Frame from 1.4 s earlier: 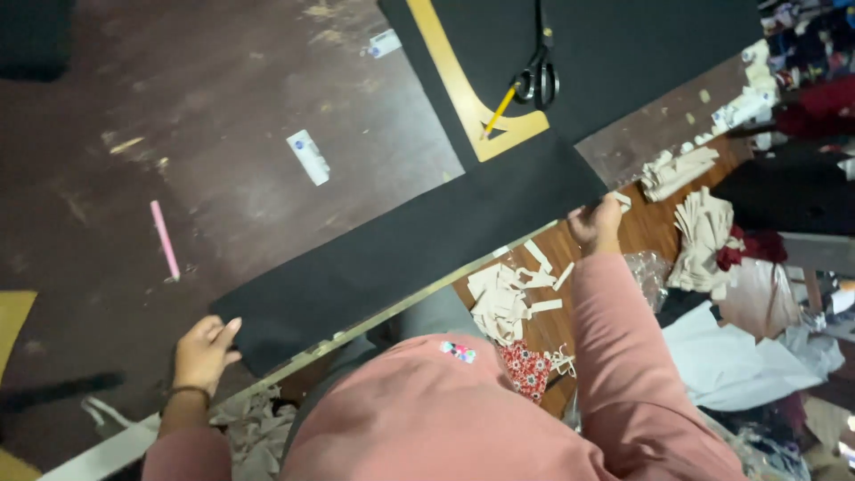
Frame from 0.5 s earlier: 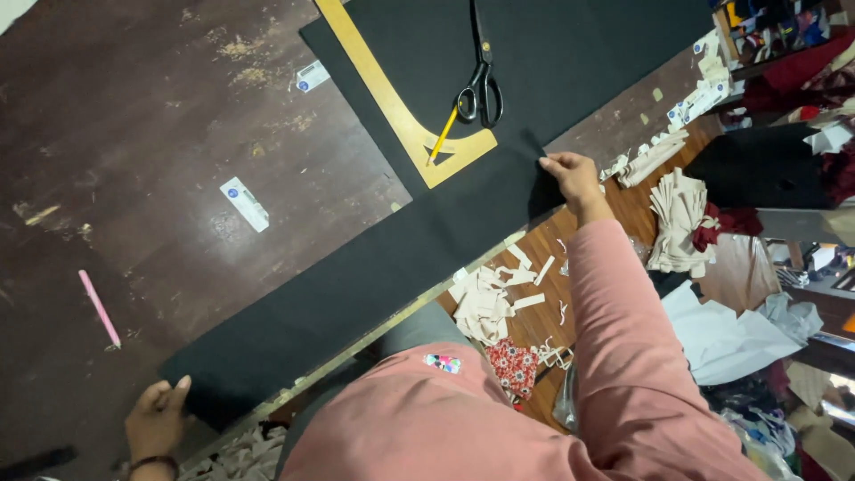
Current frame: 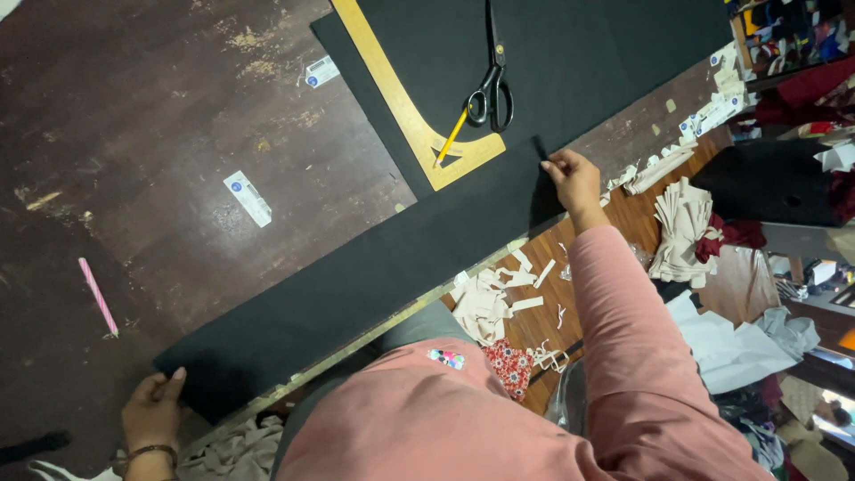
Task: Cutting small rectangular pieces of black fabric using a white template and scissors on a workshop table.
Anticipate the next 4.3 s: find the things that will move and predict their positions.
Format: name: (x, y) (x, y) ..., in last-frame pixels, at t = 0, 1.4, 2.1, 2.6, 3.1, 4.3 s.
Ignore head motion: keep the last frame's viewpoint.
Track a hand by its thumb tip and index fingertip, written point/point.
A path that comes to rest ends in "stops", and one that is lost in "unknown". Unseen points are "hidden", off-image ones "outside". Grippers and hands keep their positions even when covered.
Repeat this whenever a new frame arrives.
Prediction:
long black fabric strip: (367, 274) (365, 257) (374, 256) (374, 255) (372, 254) (364, 259)
black tailor's scissors: (494, 72) (491, 63) (265, 465) (233, 444) (234, 435) (194, 416)
left hand: (181, 370)/(170, 380) (222, 364)/(209, 360) (231, 369)/(228, 355) (229, 371)/(225, 358) (226, 373)/(220, 360) (218, 380)/(216, 364)
right hand: (543, 164)/(549, 163) (496, 90)/(501, 91) outside/(303, 479) (230, 464)/(258, 457) (234, 464)/(266, 463) (195, 433)/(232, 438)

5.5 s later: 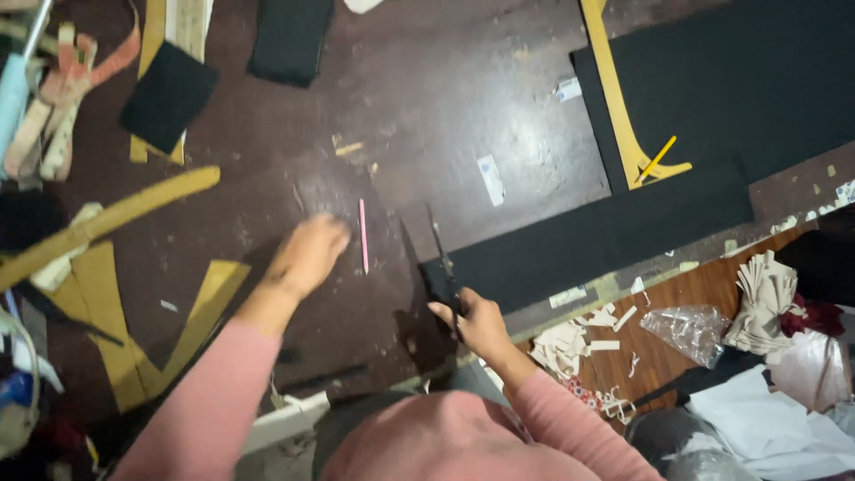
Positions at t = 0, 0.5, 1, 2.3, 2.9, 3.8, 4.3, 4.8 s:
black tailor's scissors: (448, 274) (525, 317) (542, 269) (474, 262) (474, 262) (504, 356) stops
small white template: (362, 4) outside (481, 283) (463, 297) stops
left hand: (347, 236)/(345, 239) (370, 6)/outside (458, 268)/(471, 271) (443, 311)/(439, 282) stops
right hand: (432, 306)/(461, 320) (499, 334)/(513, 341) (499, 301)/(516, 289) (471, 308)/(487, 300) (472, 310)/(487, 300) (498, 391)/(511, 397) stops

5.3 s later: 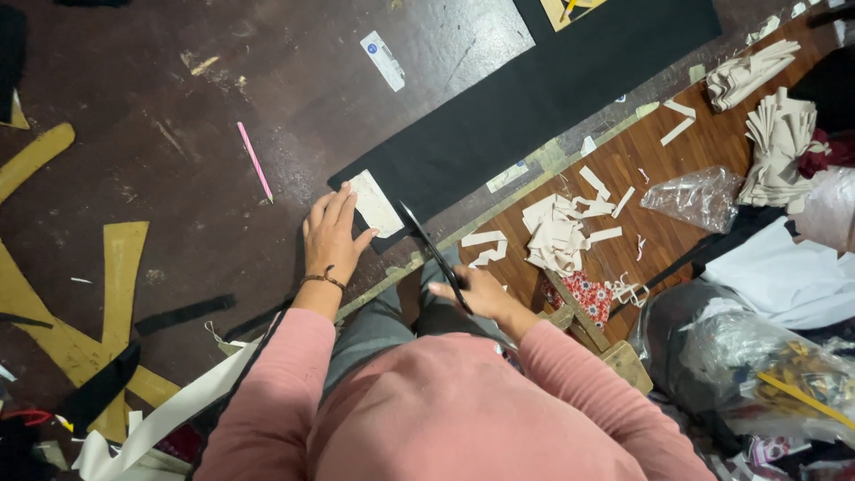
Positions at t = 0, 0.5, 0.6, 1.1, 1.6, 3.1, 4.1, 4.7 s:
black tailor's scissors: (437, 257) (427, 241) (423, 236) (417, 226) (406, 212) (428, 203) (435, 133) (434, 135)
small white template: (375, 204) (375, 203) (375, 202) (375, 203) (375, 202) (394, 231) (411, 176) (413, 175)
black fabric rectangle: hidden hidden hidden hidden hidden (331, 162) (276, 119) (276, 119)
left hand: (374, 231)/(354, 196) (374, 231)/(354, 195) (375, 230)/(354, 195) (374, 230)/(354, 195) (375, 230)/(355, 194) (300, 151)/(283, 137) (409, 194)/(392, 164) (411, 193)/(395, 165)
right hand: (427, 287)/(454, 297) (415, 272)/(443, 284) (414, 268)/(441, 279) (407, 258)/(435, 269) (394, 236)/(423, 251) (412, 251)/(430, 240) (430, 192)/(451, 182) (427, 191)/(451, 179)

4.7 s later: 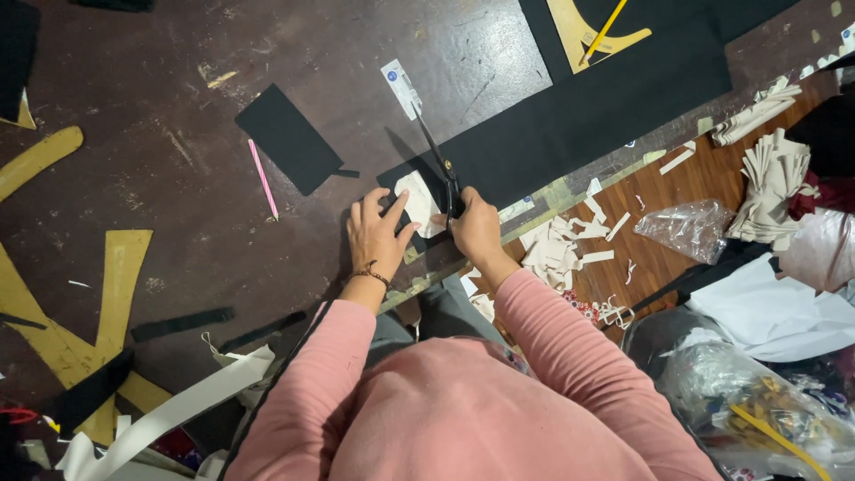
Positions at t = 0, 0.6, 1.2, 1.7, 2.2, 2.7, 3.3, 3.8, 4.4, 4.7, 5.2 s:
black tailor's scissors: (445, 166) (444, 166) (445, 167) (495, 253) (481, 266) (477, 265) (472, 256) (467, 247) (459, 227) (458, 220) (461, 214)
left hand: (417, 223)/(404, 194) (415, 226)/(404, 195) (416, 229)/(405, 195) (417, 229)/(406, 193) (418, 231)/(406, 195) (418, 229)/(405, 194) (418, 229)/(405, 194) (418, 231)/(405, 195) (419, 229)/(406, 194) (419, 228)/(406, 193) (404, 201)/(393, 177)
right hand: (433, 220)/(458, 210) (434, 221)/(457, 211) (436, 220)/(458, 211) (473, 288)/(494, 297) (478, 301)/(495, 306) (474, 296)/(492, 303) (463, 289)/(484, 300) (460, 278)/(482, 290) (451, 260)/(470, 272) (448, 250)/(470, 264) (456, 248)/(480, 260)

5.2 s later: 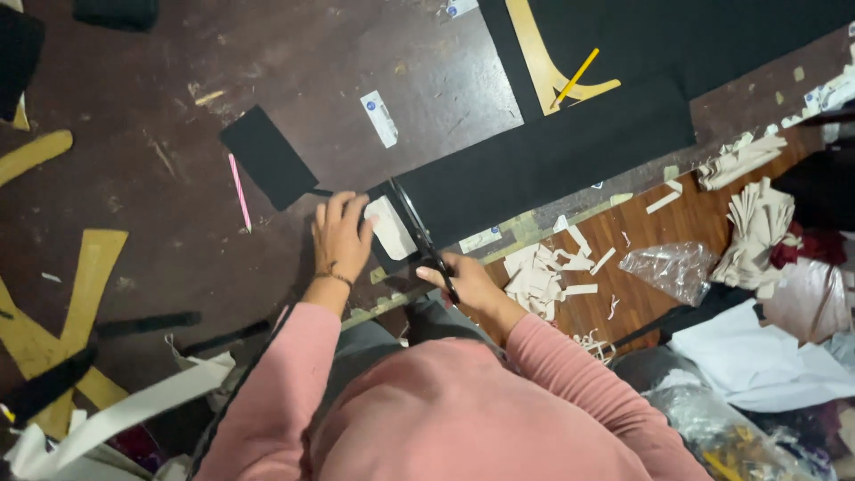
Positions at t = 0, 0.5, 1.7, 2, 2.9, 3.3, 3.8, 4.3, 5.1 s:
long black fabric strip: (545, 163) (545, 163) (549, 158) (544, 159) (428, 224) (423, 218) stops
black tailor's scissors: (423, 239) (483, 249) (482, 169) (490, 159) (393, 231) (327, 233) (316, 233) (320, 233) (401, 354)
small white template: (390, 228) (349, 205) (442, 215) (458, 207) (370, 282) (314, 284) (309, 283) stops
black fabric rectangle: (383, 234) (346, 207) (273, 158) stops
left hand: (375, 222)/(366, 198) (318, 189)/(317, 182) (416, 190)/(410, 181) (412, 194)/(398, 186) (295, 275)/(279, 269) (286, 284)/(273, 273) (301, 301)/(285, 277) stops
right hand: (415, 271)/(440, 285) (469, 278)/(489, 289) (459, 221)/(472, 215) (471, 213)/(486, 206) (385, 284)/(395, 274) (334, 285)/(348, 275) (328, 282)/(341, 273) (329, 283)/(345, 270) (391, 387)/(415, 390)

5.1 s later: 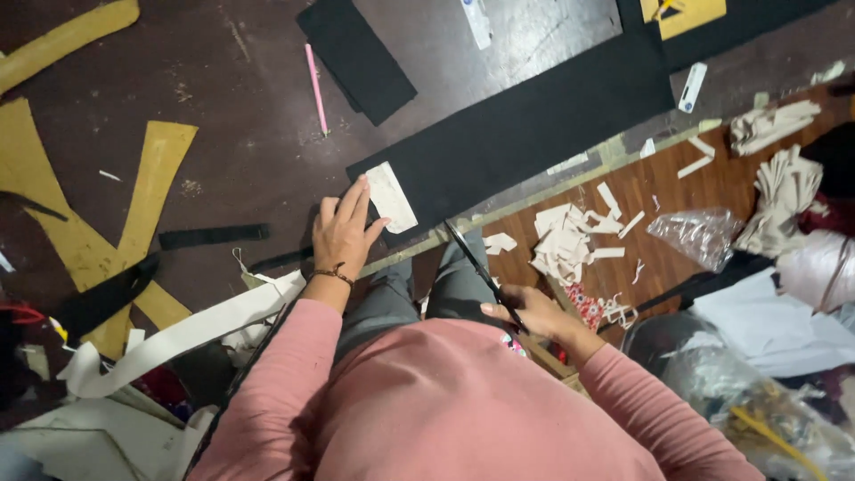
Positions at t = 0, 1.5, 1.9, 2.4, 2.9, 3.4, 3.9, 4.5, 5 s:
black tailor's scissors: (486, 277) (450, 272) (441, 255) (433, 237) (426, 221) (420, 207) (442, 192) (450, 159) (511, 167)
small white template: (390, 198) (389, 198) (389, 197) (389, 199) (389, 199) (388, 197) (391, 201) (424, 206) (484, 208)
black fabric rectangle: hidden hidden hidden hidden hidden (381, 203) (387, 205) (383, 206) (354, 38)
left hand: (387, 216)/(366, 186) (386, 219)/(365, 186) (386, 219)/(365, 186) (387, 219)/(364, 186) (386, 218)/(365, 186) (387, 219)/(364, 187) (375, 193)/(360, 177) (374, 179)/(360, 158) (352, 53)/(337, 28)
right hand: (481, 308)/(499, 315) (439, 298)/(461, 310) (429, 287)/(450, 301) (417, 267)/(443, 281) (416, 255)/(442, 269) (410, 241)/(437, 254) (436, 245)/(456, 237) (430, 210)/(448, 201) (485, 213)/(507, 206)

